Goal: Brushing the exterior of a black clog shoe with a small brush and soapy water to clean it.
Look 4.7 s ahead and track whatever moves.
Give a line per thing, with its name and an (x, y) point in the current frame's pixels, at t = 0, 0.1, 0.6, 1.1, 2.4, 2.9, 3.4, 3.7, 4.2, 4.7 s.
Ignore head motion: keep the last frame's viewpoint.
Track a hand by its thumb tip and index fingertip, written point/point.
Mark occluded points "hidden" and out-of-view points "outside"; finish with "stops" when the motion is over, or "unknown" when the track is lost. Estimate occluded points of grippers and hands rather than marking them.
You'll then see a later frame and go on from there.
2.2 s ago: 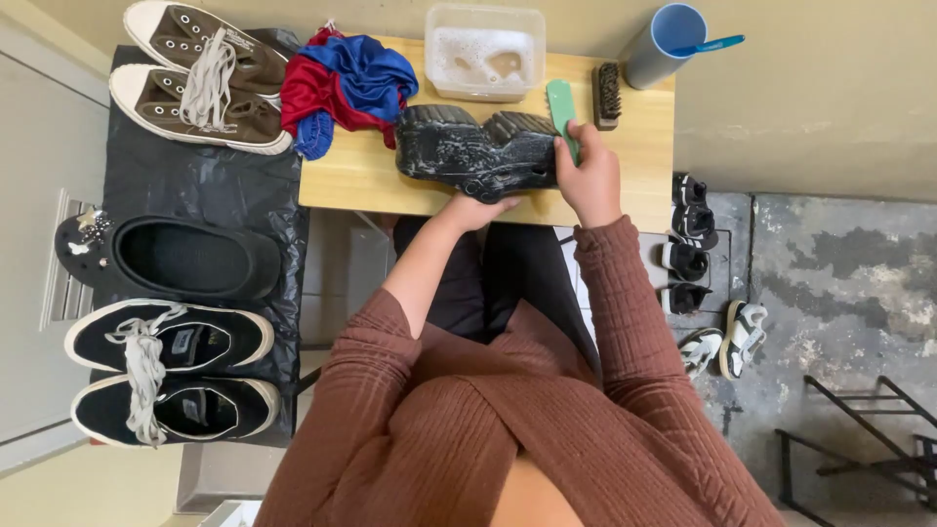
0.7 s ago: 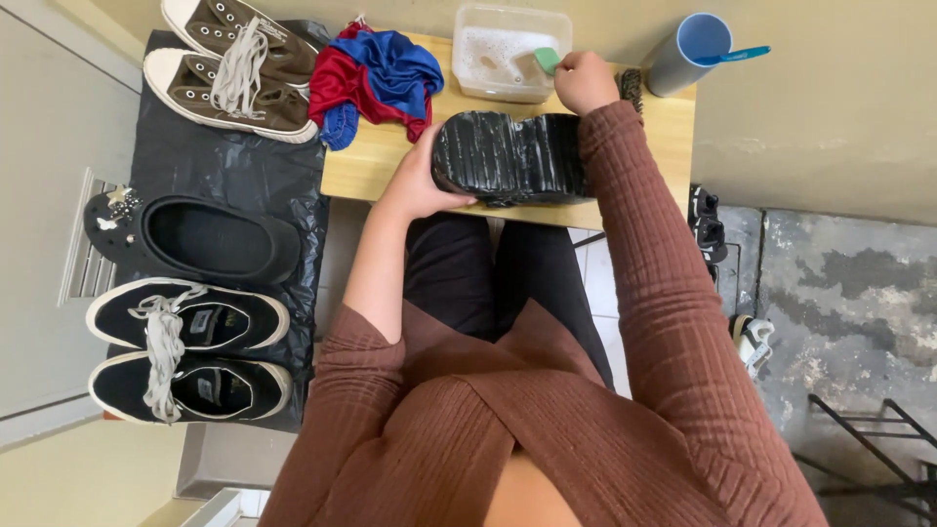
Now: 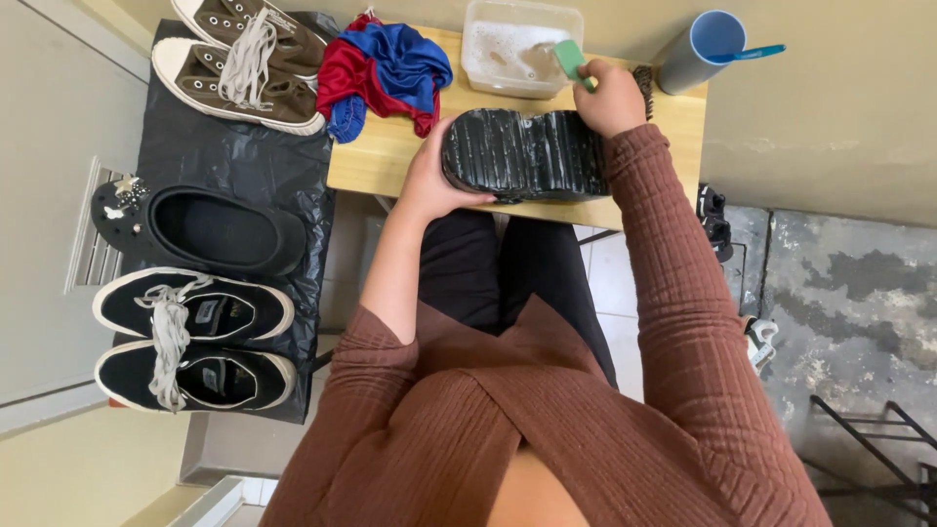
green scrub brush: (577, 69) (584, 56) (583, 153) (612, 143) (628, 173) (586, 200) (629, 191) (631, 182) (619, 164) (581, 133)
left hand: (493, 197)/(461, 117) (493, 197)/(459, 117) (496, 208)/(457, 125) (495, 211)/(463, 128) (487, 214)/(460, 133) stops
right hand: (579, 85)/(577, 74) (581, 76)/(580, 66) (580, 176)/(581, 168) (604, 159)/(602, 159) (618, 190)/(621, 184) (575, 223)/(577, 219) (623, 207)/(623, 205) (630, 194)/(629, 195) (611, 176)/(610, 177) (569, 154)/(571, 150)

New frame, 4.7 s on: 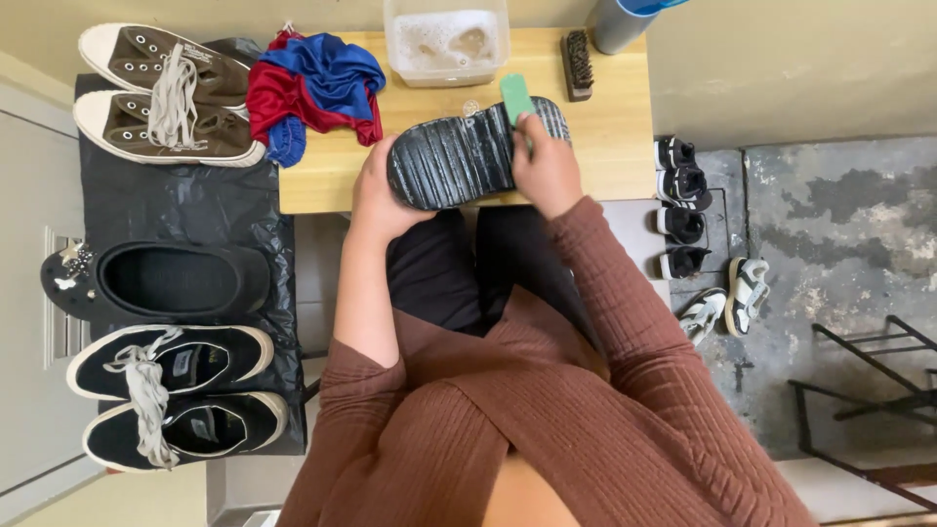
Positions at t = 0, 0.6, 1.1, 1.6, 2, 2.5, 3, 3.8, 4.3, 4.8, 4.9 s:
green scrub brush: (520, 111) (490, 112) (490, 131) (491, 180) (452, 211) (418, 168) (466, 119) (498, 184) (463, 112) (451, 120) (448, 113)
right hand: (512, 135)/(514, 130) (494, 155)/(494, 119) (496, 169)/(496, 140) (489, 207)/(493, 202) (452, 247)/(454, 237) (425, 201)/(432, 185) (465, 150)/(469, 141) (498, 213)/(500, 208) (465, 136)/(468, 130) (455, 150)/(455, 138) (454, 143)/(455, 132)

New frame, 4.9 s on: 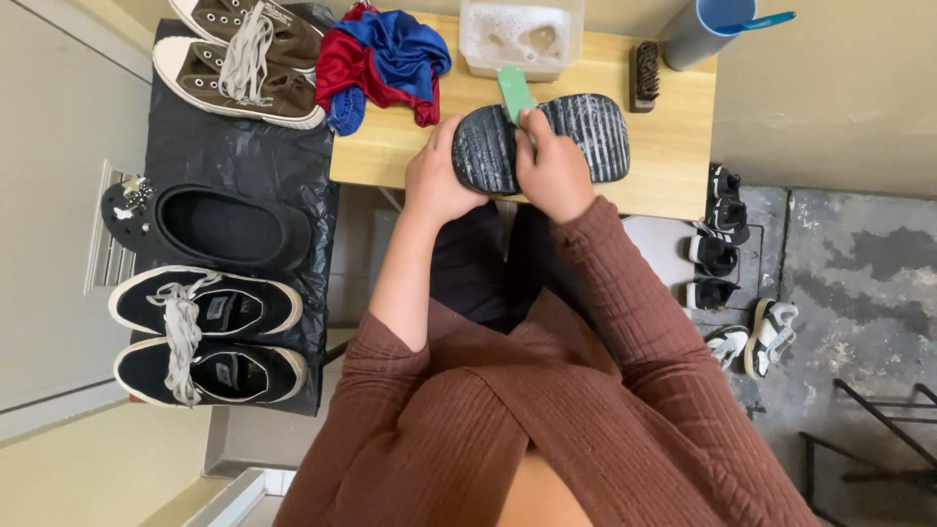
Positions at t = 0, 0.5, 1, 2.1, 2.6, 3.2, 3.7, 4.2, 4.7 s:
green scrub brush: (518, 104) (508, 106) (506, 121) (476, 120) (627, 165) (589, 103) (587, 112) (590, 175) (604, 206)
left hand: (487, 199)/(466, 118) (487, 199)/(470, 118) (487, 200)/(472, 116) (483, 176)/(466, 118) (485, 198)/(464, 118) (508, 194)/(473, 120) (501, 208)/(475, 121) stops
right hand: (519, 135)/(521, 124) (506, 135)/(512, 125) (503, 154)/(508, 140) (476, 156)/(481, 134) (625, 190)/(623, 183) (589, 124)/(589, 123) (576, 135)/(579, 126) (587, 198)/(586, 191) (601, 231)/(601, 224)

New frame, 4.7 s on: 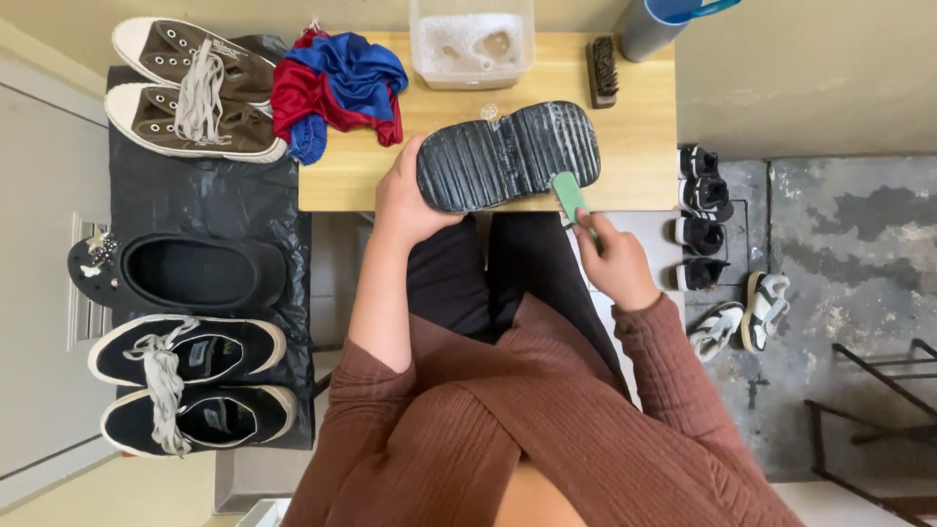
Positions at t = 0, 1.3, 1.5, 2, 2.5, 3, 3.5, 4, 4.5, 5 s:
green scrub brush: (574, 206) (608, 184) (591, 109) (606, 150) (609, 194) (613, 172) (613, 152) (563, 157) (592, 113) (533, 129)
right hand: (573, 232)/(573, 225) (611, 204)/(607, 201) (591, 126)/(591, 122) (605, 168)/(604, 167) (611, 211)/(609, 210) (614, 187)/(620, 200) (609, 170)/(611, 175) (562, 181)/(561, 178) (592, 130)/(591, 132) (529, 156)/(530, 148)

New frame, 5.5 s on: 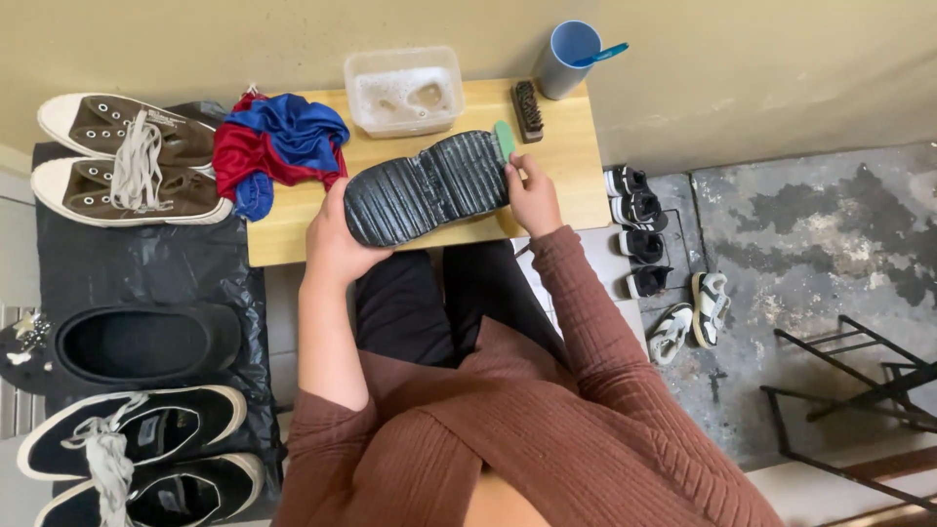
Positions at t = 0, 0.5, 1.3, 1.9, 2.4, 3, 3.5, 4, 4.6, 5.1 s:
green scrub brush: (508, 149) (480, 207) (521, 179) (504, 180) (504, 171) (521, 163) (500, 186) (522, 158) (482, 140) (512, 154)
right hand: (508, 166)/(506, 162) (479, 230)/(478, 224) (520, 195)/(519, 189) (503, 194)/(504, 194) (496, 189)/(497, 186) (522, 179)/(521, 176) (498, 207)/(496, 203) (522, 176)/(522, 173) (480, 159)/(482, 155) (510, 171)/(509, 168)

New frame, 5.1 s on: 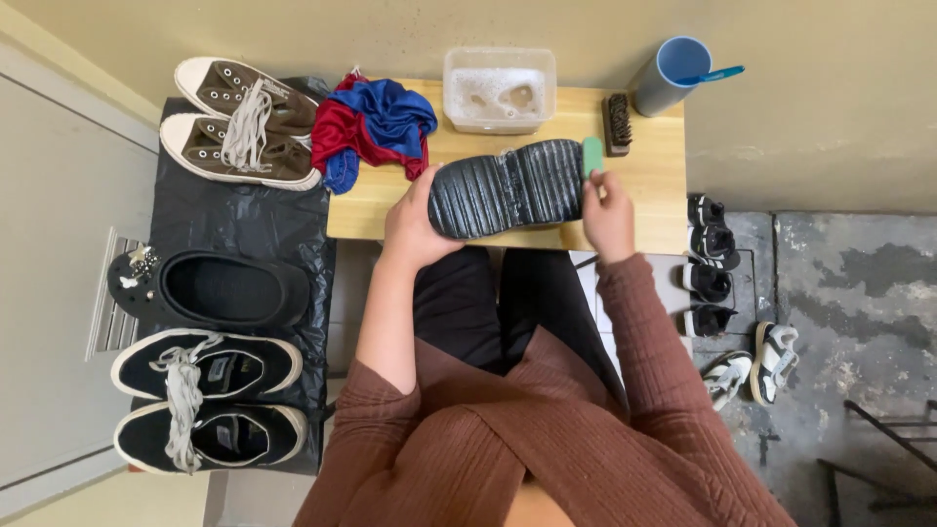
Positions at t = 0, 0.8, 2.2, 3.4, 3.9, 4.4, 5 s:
green scrub brush: (594, 167) (613, 137) (588, 82) (518, 190) (490, 233) (563, 199) (564, 195)
left hand: (468, 244)/(441, 163) (467, 245)/(446, 168) (460, 233)/(430, 181) (473, 248)/(440, 182) (472, 251)/(440, 188) (468, 248)/(439, 181) (454, 248)/(425, 183)
right hand: (589, 184)/(588, 180) (599, 166)/(613, 144) (596, 104)/(595, 98) (522, 210)/(523, 209) (499, 254)/(500, 255) (565, 219)/(566, 222) (567, 213)/(570, 215)

